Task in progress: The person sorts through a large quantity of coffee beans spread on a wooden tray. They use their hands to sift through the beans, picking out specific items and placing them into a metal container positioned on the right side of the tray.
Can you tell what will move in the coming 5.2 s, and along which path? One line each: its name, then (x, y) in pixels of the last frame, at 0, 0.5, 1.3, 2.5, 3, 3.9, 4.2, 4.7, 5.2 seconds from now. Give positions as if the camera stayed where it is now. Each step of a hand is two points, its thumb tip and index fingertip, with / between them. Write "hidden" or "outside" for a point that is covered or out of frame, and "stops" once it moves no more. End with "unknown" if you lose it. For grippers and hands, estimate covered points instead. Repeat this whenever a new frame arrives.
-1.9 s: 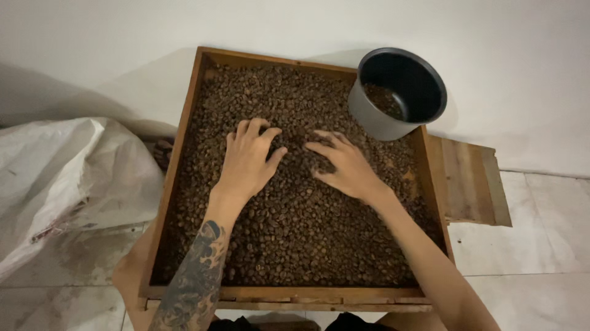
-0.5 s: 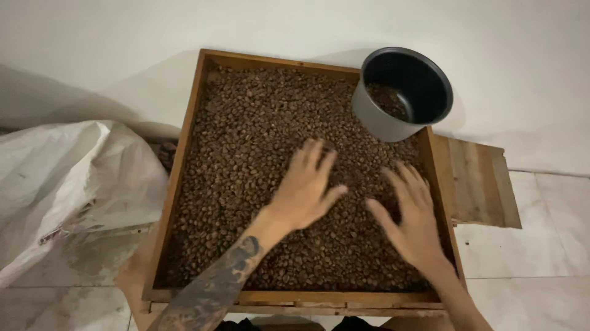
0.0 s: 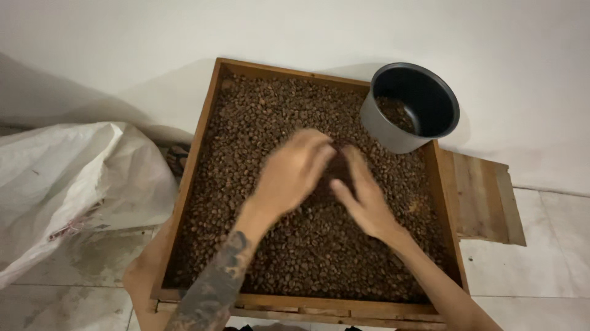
roasted coffee beans: (308, 193) (309, 191) (311, 188) (301, 191) (308, 194) (309, 189) (313, 188) (319, 181) (315, 172)
left hand: (332, 152)/(333, 144) (269, 107)/(257, 100) (309, 136)/(312, 160) (243, 104)/(253, 135) (250, 93)/(250, 94) (315, 192)/(322, 185) (298, 214)/(294, 186) (286, 203)/(285, 182) (288, 201)/(293, 193)
right hand: (335, 180)/(344, 149) (365, 128)/(334, 134) (349, 120)/(310, 147) (298, 122)/(281, 160) (288, 90)/(280, 80) (310, 252)/(315, 198) (328, 212)/(324, 177) (374, 226)/(361, 207) (330, 218)/(325, 213)

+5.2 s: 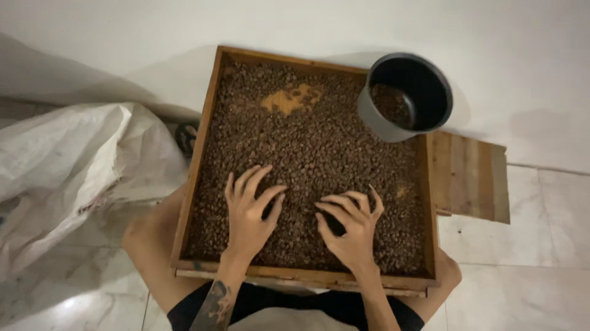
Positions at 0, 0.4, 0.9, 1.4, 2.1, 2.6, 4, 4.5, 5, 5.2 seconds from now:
roasted coffee beans: (307, 170) (308, 167) (307, 172) (307, 173) (312, 174) (318, 174) stops
left hand: (282, 195)/(287, 189) (278, 191)/(281, 183) (282, 194)/(279, 184) (280, 186)/(277, 174) (281, 163)/(281, 153) stops
right hand: (318, 211)/(314, 207) (313, 208)/(313, 206) (306, 198)/(308, 188) (324, 181)/(322, 178) (333, 175)/(331, 169) (406, 172)/(403, 163) (411, 153)/(410, 155) (370, 151)/(370, 141) (392, 147)/(388, 151) (367, 142)/(363, 135)

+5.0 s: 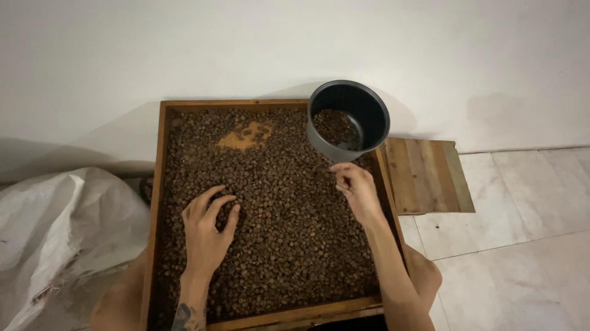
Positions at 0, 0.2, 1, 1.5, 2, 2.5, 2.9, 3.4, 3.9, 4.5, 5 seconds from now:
left hand: (238, 209)/(235, 199) (238, 209)/(235, 199) (269, 190)/(271, 183) (309, 163)/(304, 165) (222, 164)/(229, 183) (212, 169)/(219, 168) (199, 180)/(216, 178) (251, 191)/(256, 190) (280, 213)/(286, 207) (212, 178)/(221, 198) (197, 170)/(208, 197)
right hand: (340, 172)/(336, 176) (315, 172)/(311, 166) (314, 174)/(309, 172) (327, 174)/(322, 172) (318, 191)/(313, 186) (320, 178)/(319, 182) (290, 202)/(286, 197) (289, 201)/(289, 198) (331, 184)/(338, 186) (315, 181)/(311, 177) (312, 176)/(311, 172)

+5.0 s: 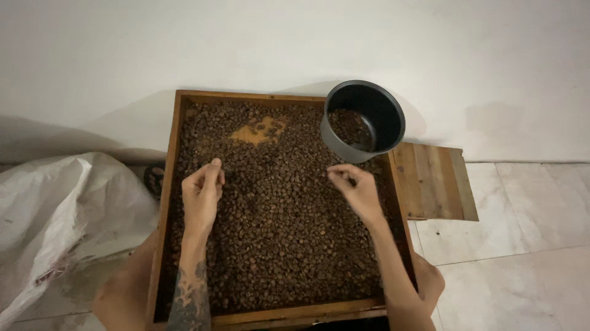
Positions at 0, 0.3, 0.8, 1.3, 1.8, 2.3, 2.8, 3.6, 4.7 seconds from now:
left hand: (217, 161)/(226, 189) (214, 160)/(224, 188) (216, 160)/(226, 188) (216, 162)/(227, 188) (260, 168)/(258, 168) (324, 219)/(321, 209) (300, 207)/(303, 182) (260, 193)/(262, 188) (246, 176)/(237, 165)
right hand: (329, 175)/(327, 170) (327, 174)/(325, 173) (325, 172)/(316, 166) (330, 161)/(330, 164) (333, 172)/(325, 178) (334, 174)/(325, 183) (335, 176)/(325, 182) (299, 201)/(291, 196) (311, 197)/(312, 192)

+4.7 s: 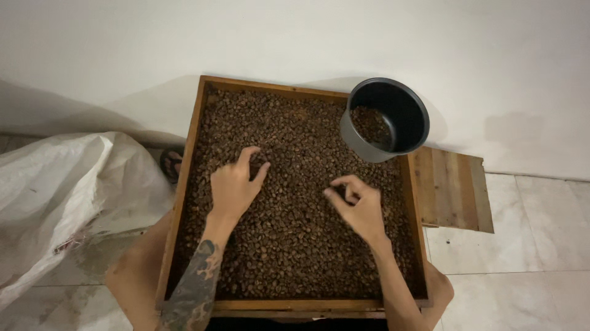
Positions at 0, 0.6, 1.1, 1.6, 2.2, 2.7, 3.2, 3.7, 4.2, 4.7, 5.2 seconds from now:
left hand: (265, 165)/(257, 154) (288, 209)/(288, 200) (262, 186)/(259, 175) (289, 208)/(289, 199) (288, 206)/(290, 201) (265, 188)/(267, 184) (271, 193)/(271, 189) (271, 191)/(270, 187) (268, 189)/(266, 186) (268, 191)/(269, 186) (280, 210)/(286, 202)
right hand: (328, 192)/(330, 187) (332, 189)/(339, 185) (299, 241)/(305, 222) (333, 200)/(338, 194) (326, 203)/(329, 199) (301, 216)/(301, 205) (337, 185)/(344, 180) (286, 223)/(287, 215) (324, 242)/(344, 230) (293, 194)/(304, 193) (302, 236)/(302, 226)

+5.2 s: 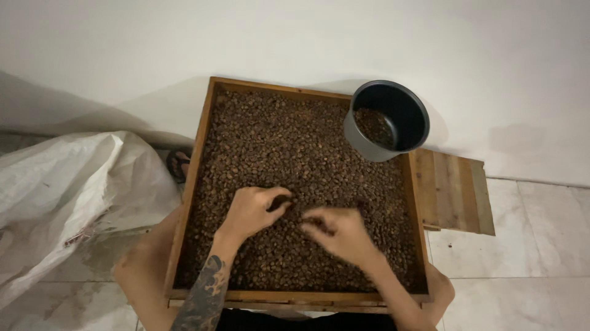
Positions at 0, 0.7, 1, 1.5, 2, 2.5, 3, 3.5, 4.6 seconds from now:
left hand: (284, 203)/(290, 195) (289, 227)/(293, 218) (293, 225)/(293, 217) (278, 208)/(279, 205) (276, 209)/(277, 204) (278, 208)/(278, 204) (277, 209)/(278, 203) (276, 210)/(278, 204) (272, 192)/(283, 194)
right hand: (305, 227)/(305, 218) (319, 219)/(317, 215) (331, 211)/(329, 210) (306, 231)/(302, 227) (305, 233)/(301, 226) (301, 232)/(298, 226) (301, 233)/(299, 226) (303, 232)/(300, 224) (332, 207)/(326, 203)

